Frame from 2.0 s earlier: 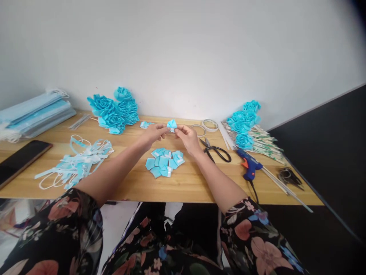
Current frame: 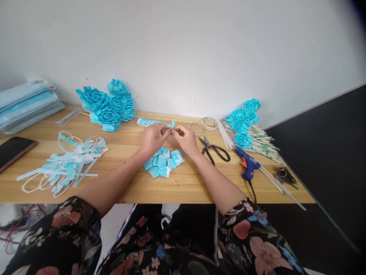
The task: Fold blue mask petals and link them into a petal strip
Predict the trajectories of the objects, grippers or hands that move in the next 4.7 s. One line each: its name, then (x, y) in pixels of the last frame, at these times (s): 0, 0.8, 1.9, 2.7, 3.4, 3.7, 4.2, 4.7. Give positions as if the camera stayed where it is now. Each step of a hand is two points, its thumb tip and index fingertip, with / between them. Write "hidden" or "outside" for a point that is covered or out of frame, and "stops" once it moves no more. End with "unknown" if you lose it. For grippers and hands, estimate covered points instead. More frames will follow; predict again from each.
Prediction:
left hand: (168, 130)/(169, 131) (168, 130)/(170, 133) (163, 121)/(163, 126) (170, 130)/(166, 133) (169, 129)/(168, 131) (171, 130)/(170, 133) stops

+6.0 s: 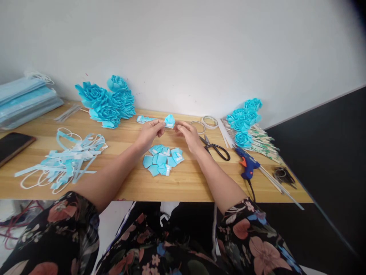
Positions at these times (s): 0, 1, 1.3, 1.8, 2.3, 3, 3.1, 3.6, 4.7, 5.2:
small white tape backing scrap: (169, 126) hidden hidden hidden (172, 126) (171, 126) (171, 125) hidden hidden (104, 110)
left hand: (166, 124)/(163, 130) (170, 128)/(171, 127) (171, 128)/(171, 129) (169, 127)/(169, 131) (170, 122)/(168, 128) (170, 125)/(166, 129) (168, 123)/(164, 125) (169, 128)/(171, 128) (165, 125)/(166, 128) (100, 109)/(101, 112)
right hand: (178, 126)/(173, 124) (175, 128)/(174, 130) (174, 129)/(172, 132) (173, 130)/(172, 132) (177, 126)/(177, 130) (174, 128)/(175, 131) (174, 127)/(176, 131) (172, 129)/(171, 131) (173, 130)/(174, 133) (178, 126)/(178, 128)

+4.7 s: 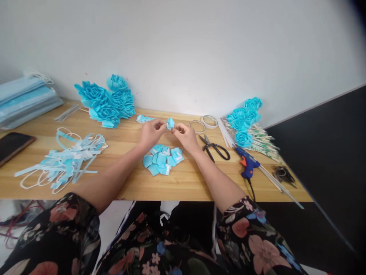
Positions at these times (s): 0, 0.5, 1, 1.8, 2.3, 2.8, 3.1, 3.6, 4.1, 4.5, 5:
folded blue mask petal: (170, 124) (175, 120) (175, 120) (171, 121) (181, 117) (181, 120) (180, 121) (180, 122) (173, 125) stops
strip of linked blue petals: (146, 119) (146, 119) (146, 119) (146, 119) (146, 119) (146, 119) (146, 119) (146, 119) (146, 119) (143, 109) (144, 110)
left hand: (164, 125)/(165, 128) (98, 109)/(100, 112) (84, 134)/(83, 135) (168, 121)/(165, 125) (162, 120)/(164, 121) (162, 128)/(166, 127) (161, 125)/(166, 123) (162, 129)/(165, 128) stops
right hand: (173, 129)/(173, 132) (177, 125)/(177, 127) (176, 126)/(177, 128) (179, 122)/(174, 125) (186, 118)/(185, 122) (185, 121)/(185, 123) (183, 121)/(184, 123) (183, 122)/(186, 122) (178, 127)/(179, 124) (176, 127)/(176, 124) (176, 128)/(175, 126)

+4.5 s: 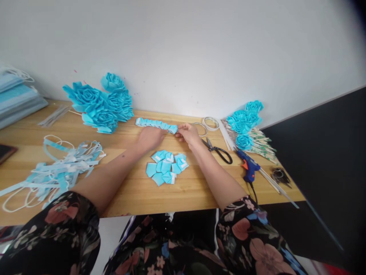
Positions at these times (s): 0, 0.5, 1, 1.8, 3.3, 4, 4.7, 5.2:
left hand: (162, 134)/(166, 132) (161, 134)/(165, 133) (160, 129)/(165, 127) (162, 132)/(166, 132) (162, 132)/(165, 130) (164, 131)/(168, 130) (164, 131)/(169, 130) (162, 127)/(167, 123)
right hand: (178, 130)/(178, 128) (178, 132)/(177, 129) (178, 132)/(176, 129) (179, 131)/(175, 130) (181, 133)/(175, 133) (180, 133)/(174, 134) (180, 131)/(174, 122) (176, 133)/(171, 124)

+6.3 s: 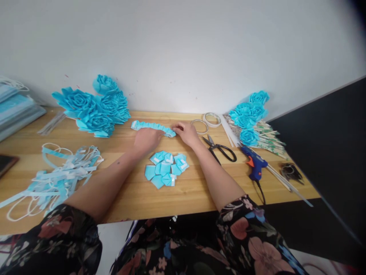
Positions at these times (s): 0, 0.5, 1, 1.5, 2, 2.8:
right hand: (174, 129)/(172, 129) (173, 131)/(171, 132) (173, 131)/(172, 132) (181, 130)/(171, 127) (183, 130)/(173, 128) (180, 132)/(171, 135)

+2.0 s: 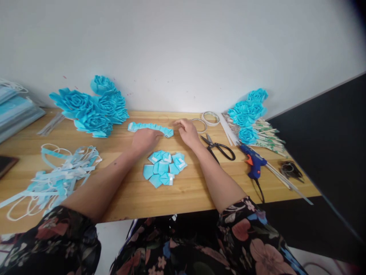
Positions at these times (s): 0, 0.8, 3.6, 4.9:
folded blue mask petal: (169, 133) (168, 133) (177, 133) (177, 133)
strip of linked blue petals: (150, 127) (149, 126) (165, 122) (165, 122)
left hand: (158, 134)/(162, 134) (159, 132)/(160, 129) (158, 129)/(158, 129) (138, 110)/(148, 127)
right hand: (182, 129)/(172, 127) (179, 131)/(170, 134) (226, 202)/(204, 198) (164, 96)/(159, 91)

